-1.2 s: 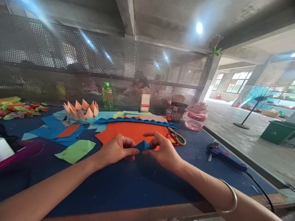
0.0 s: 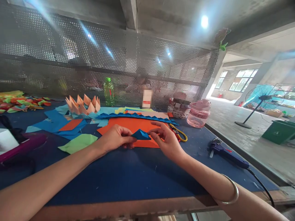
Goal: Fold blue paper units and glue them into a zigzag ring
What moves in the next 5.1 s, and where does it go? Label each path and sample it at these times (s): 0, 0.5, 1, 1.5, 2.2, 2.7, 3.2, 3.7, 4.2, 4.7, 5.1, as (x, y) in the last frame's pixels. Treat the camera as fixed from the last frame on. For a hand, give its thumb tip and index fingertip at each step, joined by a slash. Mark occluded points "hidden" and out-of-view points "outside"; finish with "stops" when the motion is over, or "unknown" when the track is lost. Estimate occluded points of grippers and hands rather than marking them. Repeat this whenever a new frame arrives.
left hand: (139, 140)/(135, 144) (140, 142)/(136, 146) (143, 143)/(143, 140) (142, 139)/(142, 135) (142, 141)/(139, 138) (141, 140)/(141, 138) (143, 141)/(142, 138) (142, 142)/(141, 139) stops
right hand: (150, 134)/(151, 124) (147, 139)/(150, 123) (148, 140)/(149, 128) (147, 141)/(149, 137) (149, 141)/(146, 138) (149, 140)/(144, 139) (147, 141)/(145, 138) (149, 141)/(146, 141) (151, 142)/(145, 142) (149, 142)/(147, 140) (149, 141)/(148, 139)

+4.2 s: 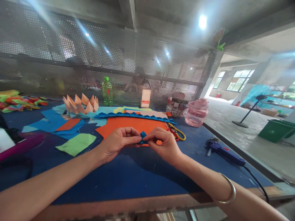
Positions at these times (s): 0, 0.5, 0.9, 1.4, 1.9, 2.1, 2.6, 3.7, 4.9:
small folded blue paper unit: (143, 137) (143, 137) (142, 136) (144, 137) (143, 141) (143, 140) (143, 139) (142, 138) (138, 135)
left hand: (142, 139)/(140, 137) (142, 139)/(139, 137) (142, 138)/(138, 136) (143, 141)/(140, 140) (143, 143)/(142, 133) (143, 143)/(142, 132) (145, 143)/(139, 146) (145, 143)/(140, 145) (141, 139)/(139, 141)
right hand: (150, 140)/(143, 141) (147, 140)/(146, 139) (147, 140)/(146, 138) (143, 141)/(145, 135) (144, 143)/(145, 132) (144, 144)/(145, 131) (144, 142)/(145, 134) (143, 143)/(149, 146) (146, 135)/(149, 136)

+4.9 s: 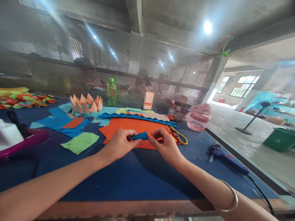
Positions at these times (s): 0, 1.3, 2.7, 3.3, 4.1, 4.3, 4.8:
small folded blue paper unit: (140, 136) (143, 139) (155, 138) (155, 138) hidden hidden hidden
blue zigzag paper chain: (137, 117) (137, 117) (124, 113) (121, 114) (128, 121) (130, 121) (131, 120)
dark blue hot glue gun: (227, 160) (227, 160) (227, 160) (227, 160) (223, 153) (221, 153) (229, 152)
left hand: (143, 140)/(141, 143) (146, 139)/(142, 143) (167, 118)/(166, 117) (165, 128)/(169, 130) (163, 159)/(167, 153) (165, 155)/(169, 156) (165, 145)/(168, 147)
right hand: (149, 138)/(151, 138) (148, 143)/(145, 143) unknown

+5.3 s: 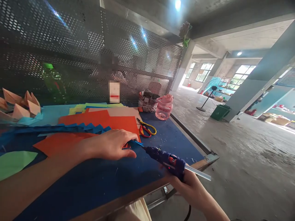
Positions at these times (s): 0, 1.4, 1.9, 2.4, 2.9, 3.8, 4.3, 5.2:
blue zigzag paper chain: (81, 128) (76, 126) (77, 126) (78, 126) (77, 125) (71, 121) (65, 120) (57, 117)
dark blue hot glue gun: (168, 161) (163, 164) (162, 165) (163, 165) (165, 165) (179, 137) (175, 136) (176, 138)
left hand: (136, 153)/(136, 147) (135, 147)/(131, 152) (135, 146)/(131, 151) (135, 145)/(130, 150) (134, 143)/(129, 148) (128, 130)/(123, 136) (125, 127)/(120, 133) (120, 123)/(116, 129)
right hand: (166, 172)/(161, 170) (162, 176)/(160, 174) (163, 176)/(161, 174) (163, 176)/(163, 177) (165, 176)/(163, 174) (179, 140)/(181, 135) (173, 138)/(173, 132) (142, 119)/(142, 118)

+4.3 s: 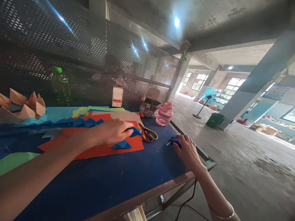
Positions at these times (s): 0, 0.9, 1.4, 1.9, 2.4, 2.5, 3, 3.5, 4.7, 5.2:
small folded blue paper unit: (122, 145) (122, 145) (137, 127) (135, 130) stops
blue zigzag paper chain: (79, 122) (72, 119) (73, 121) stops
left hand: (132, 130)/(126, 136) (127, 127)/(122, 132) (128, 127)/(123, 134) (128, 128)/(121, 134) (128, 127)/(121, 134) (128, 127)/(120, 134) (127, 127)/(119, 134) (127, 127)/(119, 134) (127, 131)/(123, 135) (128, 130)/(123, 136)
right hand: (174, 143)/(174, 138) (146, 124)/(146, 123) (141, 128)/(139, 128) (140, 130)/(138, 131) (139, 131)/(137, 133) (139, 131)/(138, 133) (139, 131)/(138, 134) (140, 131)/(138, 134) (139, 131)/(138, 134) (139, 132)/(137, 131)

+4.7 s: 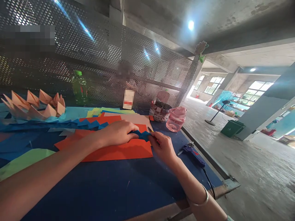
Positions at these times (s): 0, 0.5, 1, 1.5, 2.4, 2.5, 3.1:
small folded blue paper unit: (145, 136) (145, 136) (148, 139) (149, 139) (151, 141) (149, 143) (149, 144)
blue zigzag paper chain: (86, 124) (86, 124) (87, 124) (87, 125) (88, 131) (86, 130) (86, 132)
left hand: (138, 136)/(133, 140) (138, 135)/(133, 140) (139, 137)/(135, 142) (139, 137)/(133, 143) (139, 140)/(138, 144) (138, 141)/(138, 145) (138, 144)/(137, 145)
right hand: (150, 137)/(148, 140) (150, 138)/(147, 137) (147, 142)/(143, 137) (147, 141)/(145, 139) (145, 143)/(144, 141) (143, 144)/(144, 142) (142, 145)/(143, 143)

